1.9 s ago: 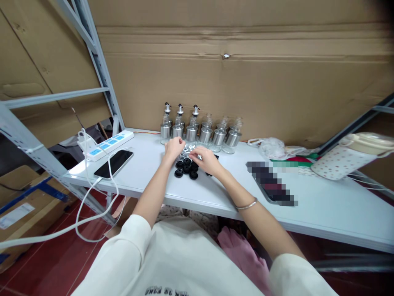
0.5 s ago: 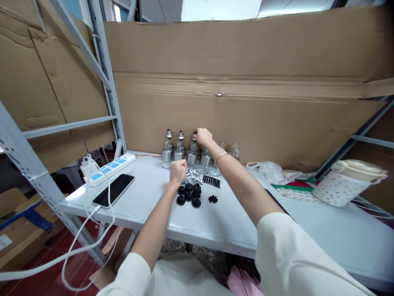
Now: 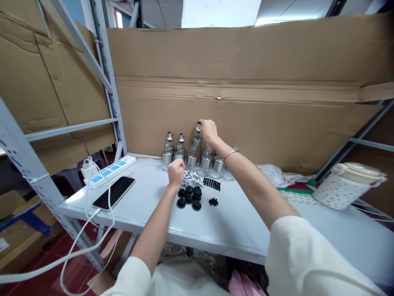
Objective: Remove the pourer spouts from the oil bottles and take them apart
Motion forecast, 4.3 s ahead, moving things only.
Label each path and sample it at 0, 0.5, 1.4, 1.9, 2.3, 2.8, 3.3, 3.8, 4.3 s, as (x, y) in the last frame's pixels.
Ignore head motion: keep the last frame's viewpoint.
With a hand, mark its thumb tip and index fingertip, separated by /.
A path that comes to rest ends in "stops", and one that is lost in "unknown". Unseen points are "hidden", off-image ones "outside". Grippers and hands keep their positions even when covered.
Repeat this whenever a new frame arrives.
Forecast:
glass oil bottle with steel sleeve: (195, 148) (197, 152) (204, 165) (201, 187) (205, 179) (203, 169) (195, 157) (194, 158) (190, 159)
silver pourer spout: (198, 128) (212, 130) (215, 147) (220, 153) (221, 148) (226, 148) (206, 151) (206, 150) hidden
left hand: (179, 167)/(182, 170) (201, 164)/(188, 148) (203, 180)/(201, 167) (185, 197)/(203, 197) (194, 188)/(210, 185) (207, 184)/(210, 177) (200, 167)/(190, 154) (178, 155)/(175, 151) (175, 155)/(174, 153)
right hand: (199, 124)/(198, 126) (215, 121)/(210, 119) (204, 140)/(211, 155) (219, 134)/(222, 154) (228, 126)/(219, 146) (215, 137)/(218, 146) (196, 152)/(194, 138) (201, 148)/(199, 138) (194, 155)/(188, 146)

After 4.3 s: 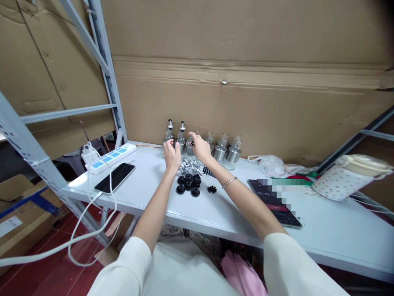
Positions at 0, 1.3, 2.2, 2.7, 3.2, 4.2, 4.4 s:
silver pourer spout: hidden (203, 165) (201, 166) (196, 156) stops
left hand: (176, 143)/(174, 141) (202, 169)/(209, 160) (204, 166)/(201, 168) (197, 157)/(196, 159) stops
right hand: (194, 144)/(189, 135) (205, 158)/(206, 162) (204, 161)/(205, 164) (220, 152)/(215, 158) (223, 169)/(225, 172) (219, 172)/(222, 177) (218, 171)/(219, 175)

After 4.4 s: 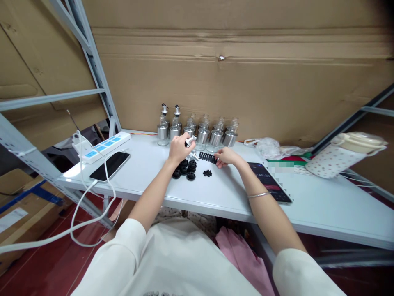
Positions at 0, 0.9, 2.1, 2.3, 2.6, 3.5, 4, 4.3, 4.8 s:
silver pourer spout: (190, 141) (197, 147) (196, 146) (196, 146) (196, 146) (198, 145) (205, 148) (205, 148) (203, 145)
tiny black cap: hidden (205, 146) (205, 170) (203, 171) (202, 172) (205, 174) stops
left hand: (192, 142)/(190, 144) (204, 149)/(198, 148) (201, 148)/(197, 147) (202, 148)/(197, 147) (202, 148)/(197, 147) (203, 145)/(204, 144) (203, 147)/(202, 150) (204, 147)/(204, 148) (203, 146)/(201, 146)
right hand: (213, 156)/(215, 159) (204, 144)/(208, 153) (202, 170)/(206, 171) (200, 172)/(206, 172) (200, 172)/(206, 172) (203, 143)/(200, 147) (205, 138)/(208, 145) stops

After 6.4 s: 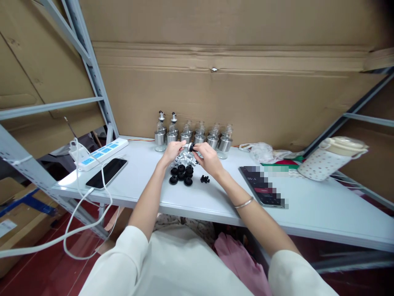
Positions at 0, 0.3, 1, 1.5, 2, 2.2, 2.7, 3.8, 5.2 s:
glass oil bottle with steel sleeve: (172, 135) (172, 135) (172, 135) (172, 135) (172, 135) (172, 135) (172, 135) (179, 106) (196, 155)
silver pourer spout: (187, 146) (167, 143) (178, 154) hidden hidden hidden hidden hidden hidden
silver pourer spout: (174, 118) (174, 118) (174, 118) (174, 118) (174, 118) (174, 118) (174, 118) (197, 78) (212, 128)
round black stopper: (191, 148) (211, 141) (194, 154) (186, 177) (183, 183) stops
small black nozzle sleeve: hidden hidden hidden hidden hidden hidden hidden (206, 69) (221, 120)
left hand: (188, 139)/(179, 149) (164, 136)/(161, 146) (176, 155)/(175, 157) (175, 155)/(175, 157) (175, 155)/(175, 157) (175, 154)/(175, 157) (174, 153)/(176, 155) (183, 142)/(168, 129) (197, 173)/(199, 163)
right hand: (194, 153)/(191, 153) (212, 147)/(211, 145) (197, 156)/(193, 154) (183, 182)/(182, 182) (183, 186)/(181, 187) (180, 175)/(181, 176) (176, 116)/(174, 110) (193, 71)/(191, 66) (203, 117)/(209, 131)

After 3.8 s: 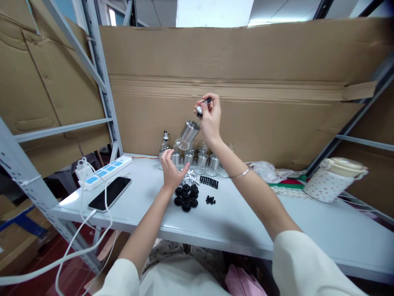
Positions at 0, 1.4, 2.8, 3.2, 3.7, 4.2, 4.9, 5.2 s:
glass oil bottle with steel sleeve: (189, 133) (202, 177) (172, 150) (171, 149) (176, 151) (176, 152) (177, 157) (177, 157)
silver pourer spout: (202, 108) (217, 151) (240, 138) (235, 138) (233, 138) (229, 139) (200, 169) (196, 176)
small black nozzle sleeve: (209, 100) (226, 144) hidden (250, 140) (248, 140) (244, 140) hidden hidden
left hand: (189, 162)/(175, 150) (205, 195)/(205, 183) (179, 152)/(170, 149) (177, 151)/(167, 147) (180, 155)/(173, 149) (180, 159)/(173, 153) (201, 178)/(198, 161) (196, 181)/(197, 175)
right hand: (198, 103)/(196, 97) (209, 141)/(214, 153) (253, 128)/(239, 136) (243, 126)/(230, 135) (236, 126)/(229, 135) (234, 126)/(226, 136) (198, 167)/(203, 168) (191, 176)/(192, 175)

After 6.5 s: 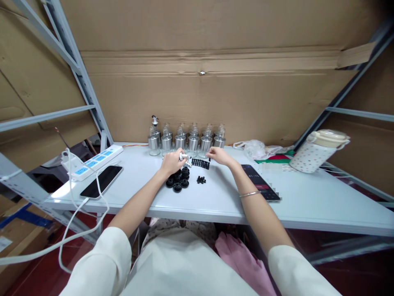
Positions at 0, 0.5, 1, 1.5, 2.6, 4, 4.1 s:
silver pourer spout: (183, 156) (184, 158) (184, 158) (185, 158) (190, 156) (174, 145) (177, 148)
left hand: (184, 158)/(183, 156) (184, 159)/(184, 157) (185, 160)/(184, 159) (186, 161)/(185, 159) (191, 158)/(191, 154) (178, 147)/(175, 140) (181, 149)/(178, 144)
right hand: (206, 154)/(210, 156) (217, 167)/(211, 166) (212, 163)/(207, 162) (209, 161)/(206, 163) (193, 151)/(200, 158) (184, 151)/(184, 147) (180, 145)/(180, 146)

